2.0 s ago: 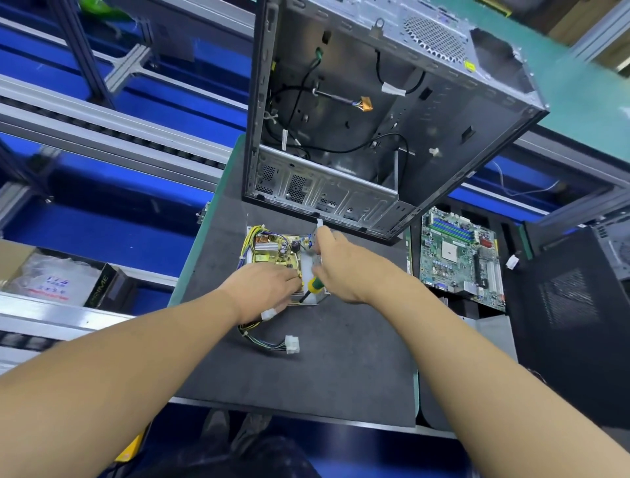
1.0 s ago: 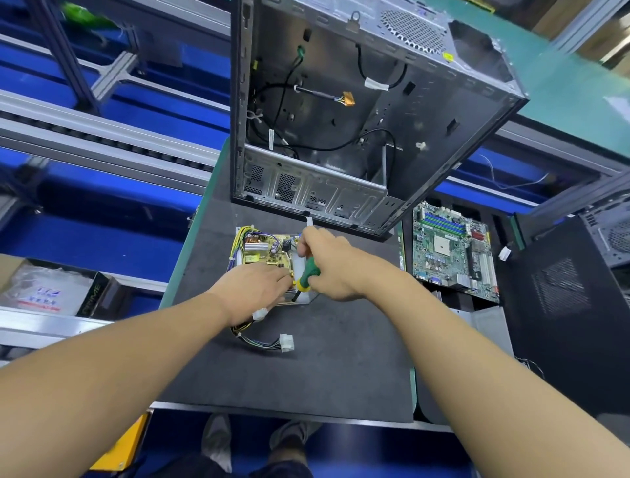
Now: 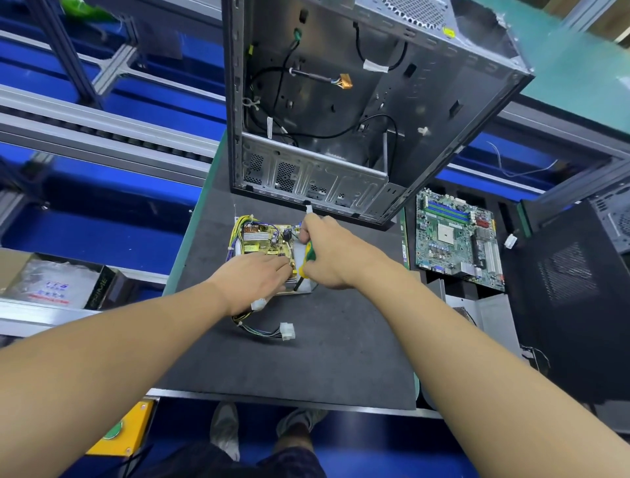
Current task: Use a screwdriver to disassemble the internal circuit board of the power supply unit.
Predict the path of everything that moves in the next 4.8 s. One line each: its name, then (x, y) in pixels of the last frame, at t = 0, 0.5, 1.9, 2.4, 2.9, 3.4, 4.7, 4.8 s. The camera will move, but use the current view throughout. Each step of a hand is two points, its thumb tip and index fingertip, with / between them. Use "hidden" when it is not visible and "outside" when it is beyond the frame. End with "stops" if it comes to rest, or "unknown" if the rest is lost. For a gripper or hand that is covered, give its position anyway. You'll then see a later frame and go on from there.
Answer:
green and yellow screwdriver: (306, 262) (306, 255) (306, 271) (318, 266) (339, 291) (345, 308) (328, 263) (327, 264)
left hand: (286, 285)/(276, 281) (288, 283)/(281, 276) (286, 283)/(283, 275) (287, 282)/(282, 277) (292, 288)/(296, 278) stops
right hand: (308, 263)/(306, 242) (294, 255)/(306, 237) (299, 246)/(311, 234) (319, 243)/(321, 237) (327, 273)/(330, 271) (331, 285)/(335, 281) (327, 237)/(335, 242) (324, 238)/(333, 243)

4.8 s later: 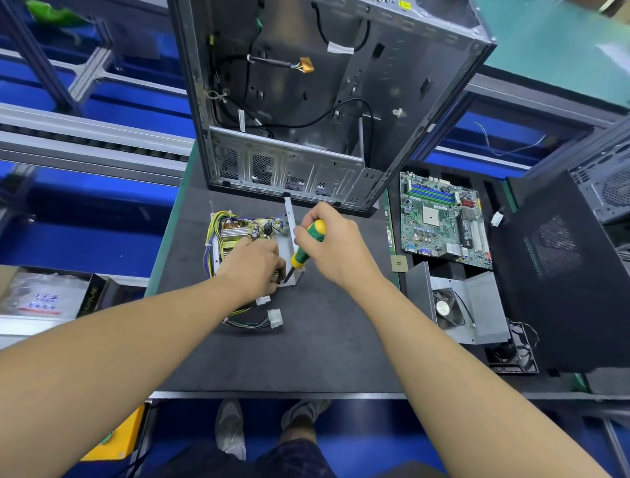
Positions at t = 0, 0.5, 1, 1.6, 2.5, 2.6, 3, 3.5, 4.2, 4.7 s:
green and yellow screwdriver: (303, 253) (302, 255) (302, 253) (305, 254) (489, 254) (511, 273) (536, 298) (362, 227) (239, 265) (221, 272)
power supply circuit board with wires in metal tray: (251, 247) (249, 249) (248, 248) (246, 248) (242, 254) (242, 254) (242, 254) (256, 248) (252, 253) (264, 249)
left hand: (278, 278)/(281, 273) (279, 279)/(271, 271) (277, 279)/(275, 272) (286, 277)/(276, 271) (415, 312)/(414, 320) (429, 352)/(429, 357) (423, 356)/(436, 358) (290, 266)/(303, 276) (211, 262)/(211, 257) (196, 240)/(194, 221)
right hand: (298, 228)/(307, 232) (295, 231)/(305, 234) (296, 229)/(306, 231) (299, 230)/(308, 231) (497, 212)/(511, 219) (522, 232)/(532, 238) (544, 258)/(556, 263) (363, 176)/(375, 179) (233, 240)/(246, 240) (207, 262)/(217, 261)

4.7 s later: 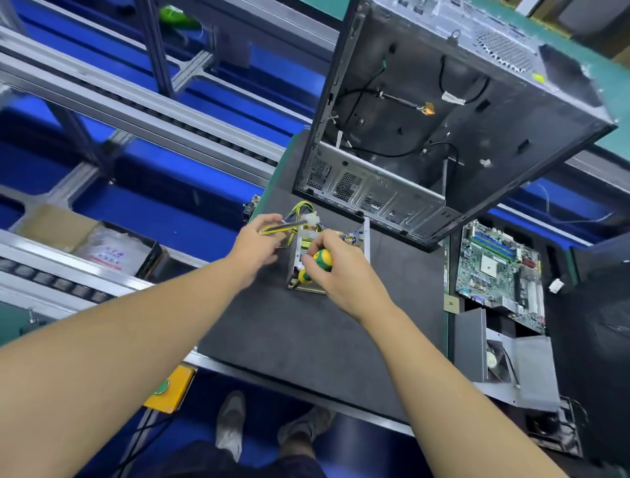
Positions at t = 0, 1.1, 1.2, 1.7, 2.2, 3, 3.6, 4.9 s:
green and yellow screwdriver: (313, 269) (308, 259) (308, 259) (303, 259) (305, 260) (307, 259) (306, 260) (297, 270)
left hand: (283, 236)/(286, 218) (298, 254)/(290, 215) (299, 254)/(291, 215) (294, 254)/(289, 214) (299, 251)/(292, 216) (296, 254)/(291, 216) (297, 255)/(291, 216) (295, 249)/(297, 223)
right hand: (303, 258)/(312, 258) (301, 240)/(311, 243) (302, 240)/(312, 243) (295, 243)/(305, 242) (297, 234)/(321, 236) (301, 240)/(322, 240) (300, 239)/(322, 239) (297, 244)/(299, 233)

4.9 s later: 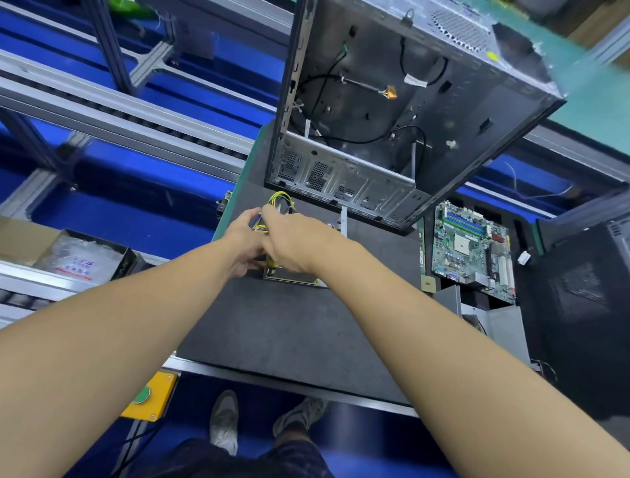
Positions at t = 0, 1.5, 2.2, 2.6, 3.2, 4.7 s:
green and yellow screwdriver: (272, 263) (277, 250) (277, 253) (277, 253) (273, 246) (277, 254)
right hand: (270, 237)/(271, 226) (279, 246)/(274, 227) (267, 227)/(280, 216) (270, 228)/(279, 216) (275, 245)/(272, 227) (278, 239)/(275, 219)

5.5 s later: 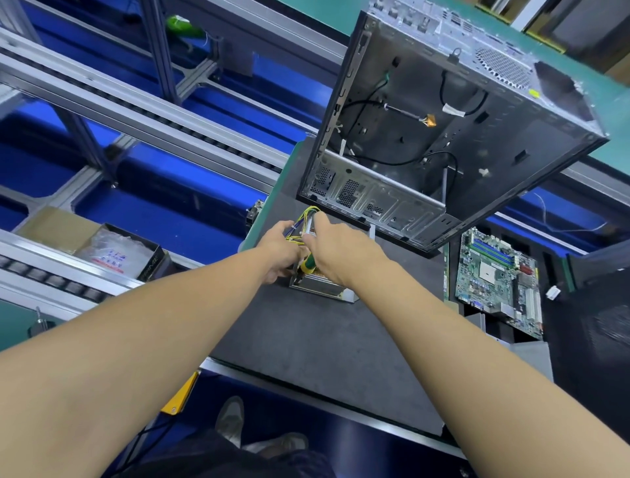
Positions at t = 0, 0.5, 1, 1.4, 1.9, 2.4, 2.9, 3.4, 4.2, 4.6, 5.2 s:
green and yellow screwdriver: (309, 262) (309, 258) (310, 260) (307, 265) (311, 263) (354, 264) (357, 311) (362, 300) (364, 307) stops
left hand: (305, 253)/(300, 224) (302, 256)/(298, 224) (307, 255)/(298, 224) (301, 258)/(297, 224) (304, 257)/(295, 225) (308, 252)/(289, 252) (309, 252)/(300, 260) (307, 253)/(301, 254) (303, 298)/(303, 299) (302, 291)/(304, 294) (304, 282)/(307, 289)
right hand: (308, 237)/(320, 234) (310, 252)/(310, 234) (314, 241)/(319, 231) (311, 252)/(313, 234) (314, 244)/(320, 242) (351, 229)/(348, 222) (319, 264)/(328, 258) (323, 258)/(328, 261) (321, 264)/(337, 266) stops

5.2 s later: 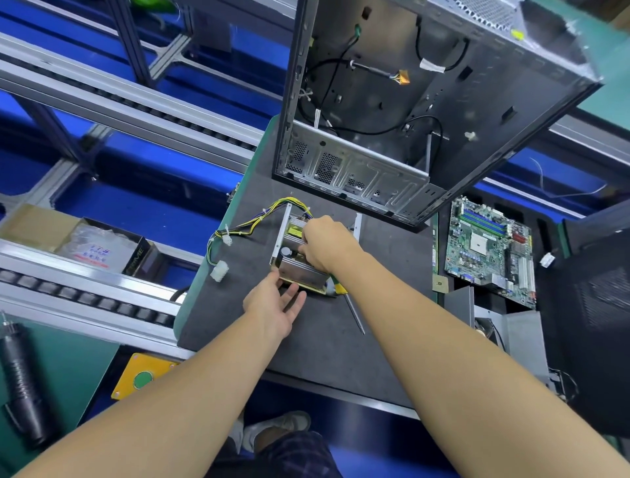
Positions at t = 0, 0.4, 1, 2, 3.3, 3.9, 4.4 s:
left hand: (280, 266)/(284, 273) (281, 283)/(283, 276) (278, 288)/(274, 292) (254, 285)/(271, 280) (287, 283)/(275, 278) (256, 304)/(263, 297) (241, 321)/(262, 304)
right hand: (301, 245)/(313, 245) (314, 247)/(314, 243) (315, 248)/(316, 245) (313, 253)/(316, 246) (311, 256)/(319, 256) stops

